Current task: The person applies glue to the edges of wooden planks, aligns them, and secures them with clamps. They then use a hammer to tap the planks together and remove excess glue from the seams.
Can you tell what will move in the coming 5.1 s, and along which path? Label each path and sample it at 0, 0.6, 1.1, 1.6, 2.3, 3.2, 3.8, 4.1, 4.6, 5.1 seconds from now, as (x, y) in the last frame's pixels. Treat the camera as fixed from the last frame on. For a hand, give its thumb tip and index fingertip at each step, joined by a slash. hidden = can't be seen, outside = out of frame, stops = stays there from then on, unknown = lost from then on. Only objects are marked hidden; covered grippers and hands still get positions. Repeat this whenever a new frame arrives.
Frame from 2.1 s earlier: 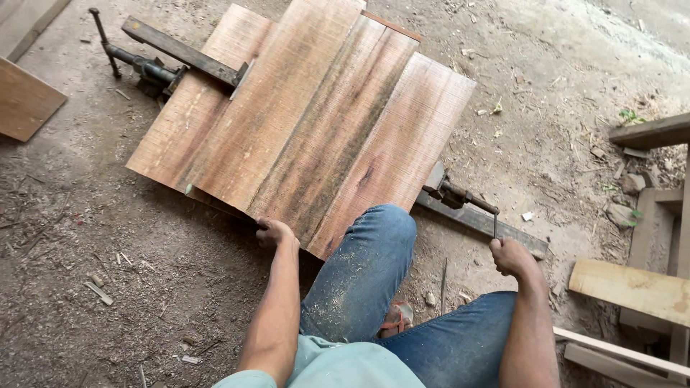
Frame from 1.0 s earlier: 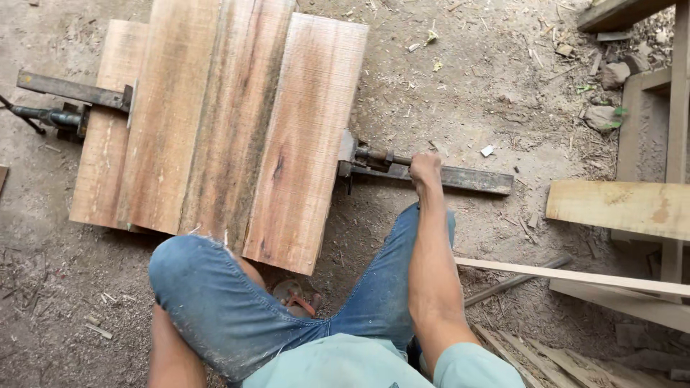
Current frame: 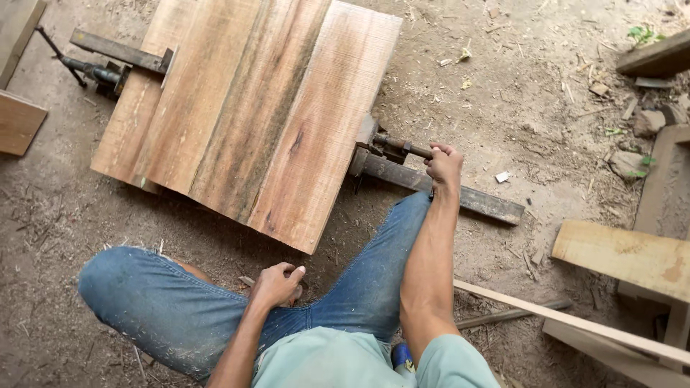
metal clamp screw with sliding handle: (418, 151) (407, 142) (378, 151) stops
left hand: (302, 271)/(292, 271) (299, 269)/(289, 265) (221, 222)/(225, 226) (246, 215)/(258, 217) (244, 217)/(253, 219) (206, 193)/(213, 190) (228, 88)/(234, 84) (274, 10)/(280, 14) outside outside
right hand: (435, 147)/(432, 144) (435, 138)/(430, 137) (422, 204)/(421, 202) (355, 266)/(357, 268) (364, 277)/(360, 277) (376, 278)/(367, 276) (370, 163)/(376, 165) (309, 121)/(317, 109) (311, 121)/(319, 109) (313, 128)/(319, 117)

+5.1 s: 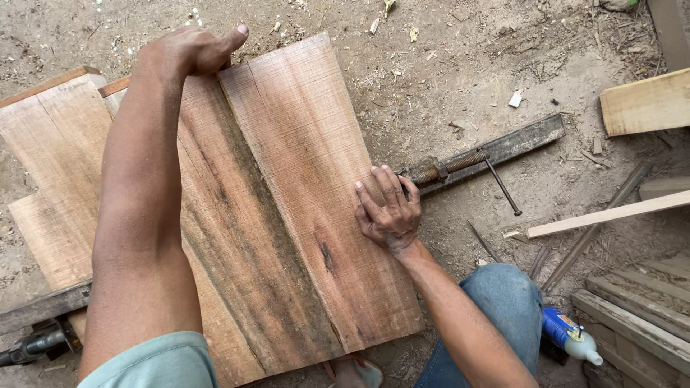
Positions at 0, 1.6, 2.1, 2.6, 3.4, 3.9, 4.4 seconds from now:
hammer with dark wooden handle: hidden (491, 348) (486, 318) (478, 272) (289, 194) (284, 141) (290, 137)
left hand: (235, 25)/(224, 44) (247, 94)/(251, 84) (201, 77)/(199, 78) (224, 70)/(223, 75) (217, 81)/(222, 85) (223, 78)/(222, 82) (223, 86)/(229, 92)
right hand: (362, 202)/(358, 186) (484, 375)/(497, 349) unknown

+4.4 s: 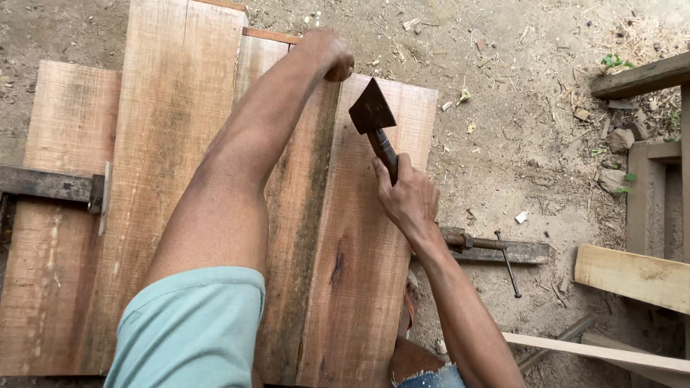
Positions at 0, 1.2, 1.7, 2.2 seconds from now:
hammer with dark wooden handle: (378, 137) (521, 275) (520, 296) (503, 286)
left hand: (325, 75)/(325, 82) (248, 41)/(243, 25) (268, 102)/(264, 76) (249, 235)/(194, 198)
right hand: (378, 165)/(393, 172) (515, 319)/(503, 313) (529, 338)/(512, 329) (529, 328)/(503, 318)

